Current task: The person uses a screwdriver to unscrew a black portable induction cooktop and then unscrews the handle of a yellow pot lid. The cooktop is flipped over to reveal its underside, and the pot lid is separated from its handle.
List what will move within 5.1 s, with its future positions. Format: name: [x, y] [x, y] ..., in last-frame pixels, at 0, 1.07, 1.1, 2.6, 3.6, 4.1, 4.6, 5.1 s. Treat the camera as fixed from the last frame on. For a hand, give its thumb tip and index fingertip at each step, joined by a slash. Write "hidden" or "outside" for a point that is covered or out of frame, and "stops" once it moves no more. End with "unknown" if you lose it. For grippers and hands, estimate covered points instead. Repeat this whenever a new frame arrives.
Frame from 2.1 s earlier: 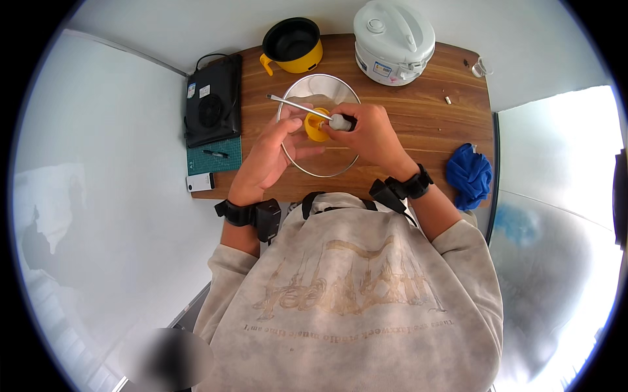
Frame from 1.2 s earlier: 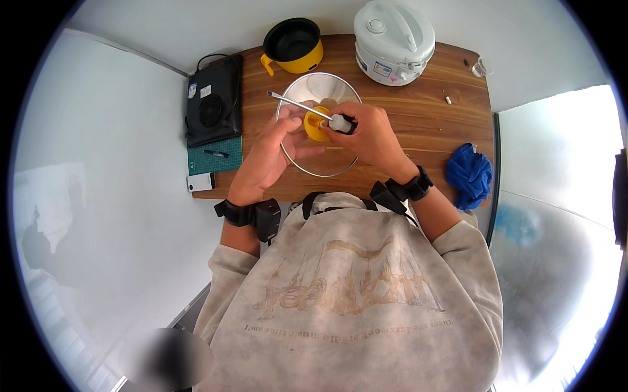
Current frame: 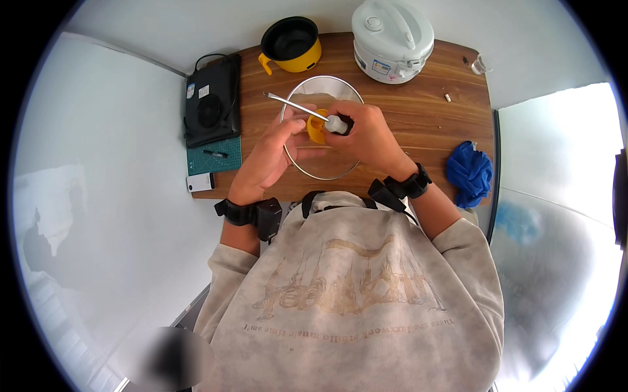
round glass pot lid: [324, 127] [314, 127] [314, 128] [305, 131] stops
yellow lid knob: [319, 126] [313, 126] [309, 127] [294, 147] [278, 150] [274, 152] [295, 143] [296, 139]
screwdriver with grey and black handle: [328, 121] [343, 115] [352, 111] [347, 116] [348, 117] [345, 119] [333, 123] [327, 125]
left hand: [299, 119]/[316, 107] [292, 120]/[307, 110] [292, 121]/[307, 111] [288, 140]/[291, 137] [271, 143]/[272, 143] [274, 154]/[270, 146] [296, 146]/[293, 138] [301, 142]/[297, 134]
right hand: [330, 134]/[329, 120] [344, 129]/[347, 119] [348, 127]/[351, 118] [342, 125]/[346, 126] [343, 127]/[346, 127] [341, 128]/[344, 128] [329, 133]/[332, 133] [324, 137]/[326, 136]

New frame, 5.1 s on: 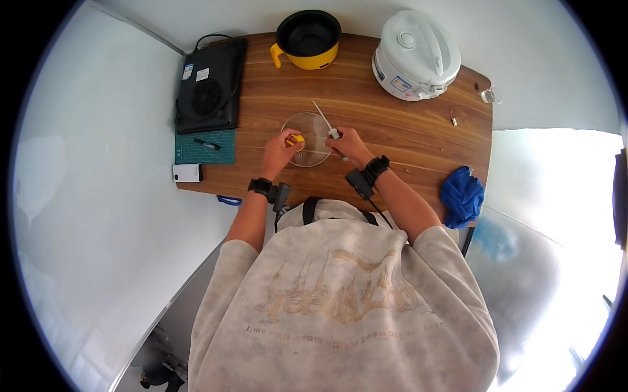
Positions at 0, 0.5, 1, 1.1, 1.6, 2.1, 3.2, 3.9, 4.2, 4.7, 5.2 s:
round glass pot lid: [307, 139] [307, 139] [307, 139] [307, 139] [307, 139] [299, 135] [268, 119] stops
yellow lid knob: [296, 140] [295, 139] [294, 138] [294, 138] [294, 138] [288, 134] hidden [265, 108] stops
screwdriver with grey and black handle: [332, 130] [324, 128] [325, 132] [326, 134] [342, 138] [387, 154] [393, 157] [409, 169] [413, 151] [406, 146] [394, 148]
yellow electric pot: [308, 39] [308, 39] [308, 39] [308, 39] [308, 39] [308, 39] [310, 38] [321, 65] [338, 115] [362, 136] [358, 149]
small white washer: hidden hidden [305, 148] [306, 149] [301, 152] [295, 147] hidden hidden hidden [256, 118] [256, 118]
left hand: [302, 145]/[298, 135] [313, 145]/[312, 142] [304, 152]/[303, 147] [306, 153]/[304, 146] [279, 154]/[279, 155] [279, 149]/[279, 150] [291, 66]/[292, 51] [293, 52]/[297, 48] [292, 89]/[305, 92] [327, 131]/[329, 122] [327, 133]/[336, 136]
right hand: [327, 143]/[328, 142] [314, 141]/[317, 140] [321, 144]/[325, 143] [322, 144]/[326, 143] [337, 147]/[340, 147] [382, 162]/[385, 164] [386, 164]/[391, 167] [403, 176]/[405, 178] [402, 154]/[400, 151] [392, 149]/[398, 134] [383, 152]/[387, 142]

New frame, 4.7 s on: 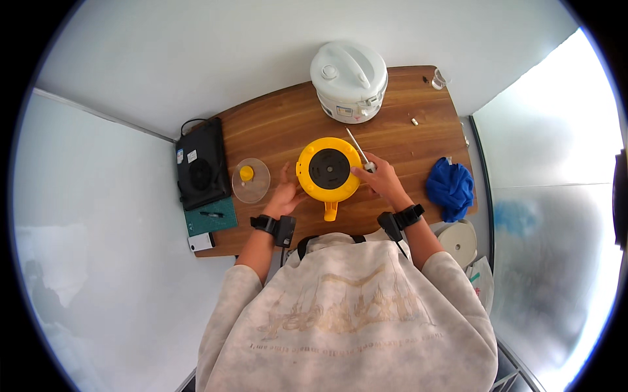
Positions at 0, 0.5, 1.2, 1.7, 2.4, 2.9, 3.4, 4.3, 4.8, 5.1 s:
screwdriver with grey and black handle: [367, 163] [362, 170] [364, 169] [341, 173] [336, 176] [336, 176] [336, 176] [334, 176] [325, 178] [319, 179]
yellow electric pot: [329, 170] [331, 182] [326, 185] stops
left hand: [301, 176]/[301, 167] [301, 177]/[311, 178] [288, 180]/[289, 177] [321, 186]/[328, 175] stops
right hand: [353, 171]/[358, 156] [351, 176]/[355, 167] [365, 178]/[368, 165] [349, 176]/[348, 165] [346, 179]/[341, 169] [345, 178]/[339, 170] [346, 179]/[340, 170] [343, 177]/[337, 170] [315, 182]/[311, 170] [325, 185]/[317, 172]

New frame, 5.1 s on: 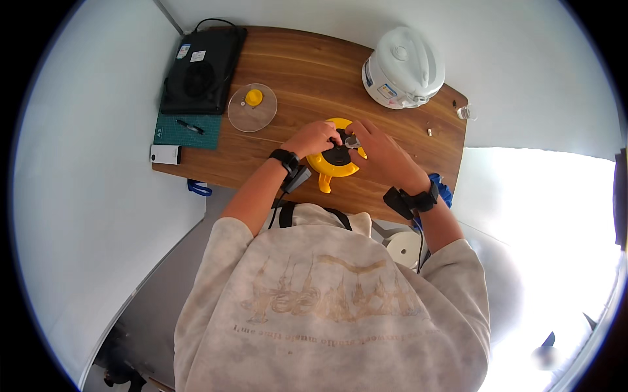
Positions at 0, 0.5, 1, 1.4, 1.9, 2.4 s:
right hand: [353, 152]/[351, 135] [360, 150]/[352, 132] [360, 150]/[353, 135] [357, 153]/[352, 139] [356, 154]/[356, 142] [351, 158]/[356, 148]

